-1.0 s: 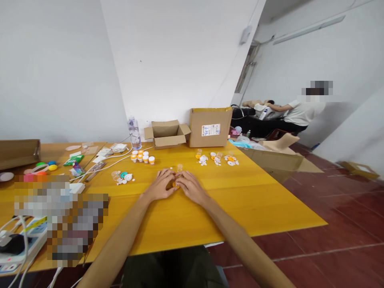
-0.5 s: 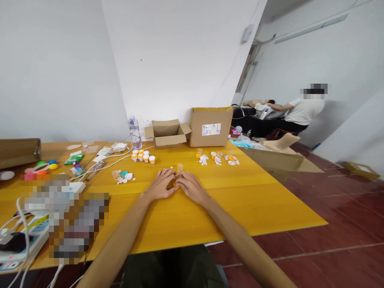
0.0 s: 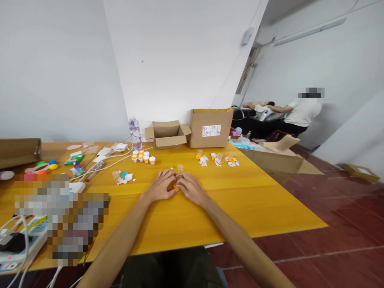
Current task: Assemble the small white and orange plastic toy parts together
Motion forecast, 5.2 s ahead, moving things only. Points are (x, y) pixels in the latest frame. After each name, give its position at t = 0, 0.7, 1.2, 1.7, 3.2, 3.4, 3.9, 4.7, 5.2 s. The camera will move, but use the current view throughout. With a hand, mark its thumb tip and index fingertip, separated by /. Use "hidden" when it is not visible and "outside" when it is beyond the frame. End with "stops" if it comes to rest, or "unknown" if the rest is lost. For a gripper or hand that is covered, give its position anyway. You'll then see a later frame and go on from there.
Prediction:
left hand: (177, 190)/(178, 186) (177, 190)/(175, 187) (178, 191)/(179, 186) (177, 191)/(177, 186) (179, 183)/(178, 173) (179, 185)/(179, 175) (178, 184)/(179, 181) (177, 191)/(176, 188) (177, 191)/(177, 187)
right hand: (177, 184)/(175, 188) (178, 183)/(176, 187) (177, 184)/(175, 188) (177, 184)/(175, 187) (184, 180)/(177, 178) (183, 179)/(178, 179) (182, 180)/(179, 183) (180, 182)/(178, 185) (177, 186)/(175, 189)

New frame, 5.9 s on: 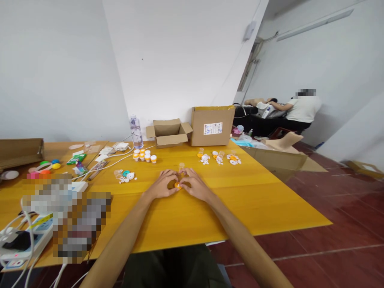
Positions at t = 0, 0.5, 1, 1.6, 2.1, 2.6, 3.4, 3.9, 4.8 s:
right hand: (179, 185)/(177, 187) (179, 185)/(178, 187) (180, 184)/(178, 187) (186, 177)/(182, 179) (185, 178)/(180, 181) (180, 179)/(175, 182) (182, 179)/(180, 183) (181, 182)/(178, 185) (180, 183)/(178, 186)

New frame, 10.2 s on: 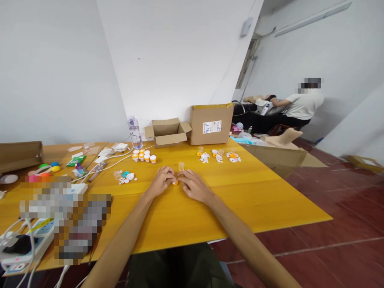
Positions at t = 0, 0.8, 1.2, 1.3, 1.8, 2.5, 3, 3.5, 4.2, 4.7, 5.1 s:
right hand: (184, 185)/(174, 183) (182, 185)/(174, 184) (178, 186)/(177, 183) stops

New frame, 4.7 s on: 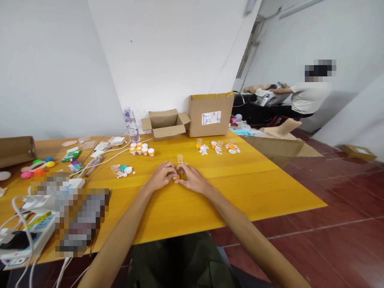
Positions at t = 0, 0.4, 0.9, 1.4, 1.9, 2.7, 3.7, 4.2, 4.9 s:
left hand: (176, 175)/(176, 179) (176, 175)/(178, 179) (176, 175)/(177, 177) (174, 176)/(175, 178) (173, 176)/(174, 178) (173, 176)/(174, 179) (175, 174)/(175, 177) (177, 177)/(178, 171) (175, 179)/(176, 176)
right hand: (175, 182)/(175, 173) (176, 181)/(174, 173) (176, 180)/(176, 174) (176, 180)/(176, 176) (176, 179)/(176, 177) (176, 179)/(175, 178) (175, 181)/(176, 176) (188, 165)/(186, 167) (185, 171)/(183, 172)

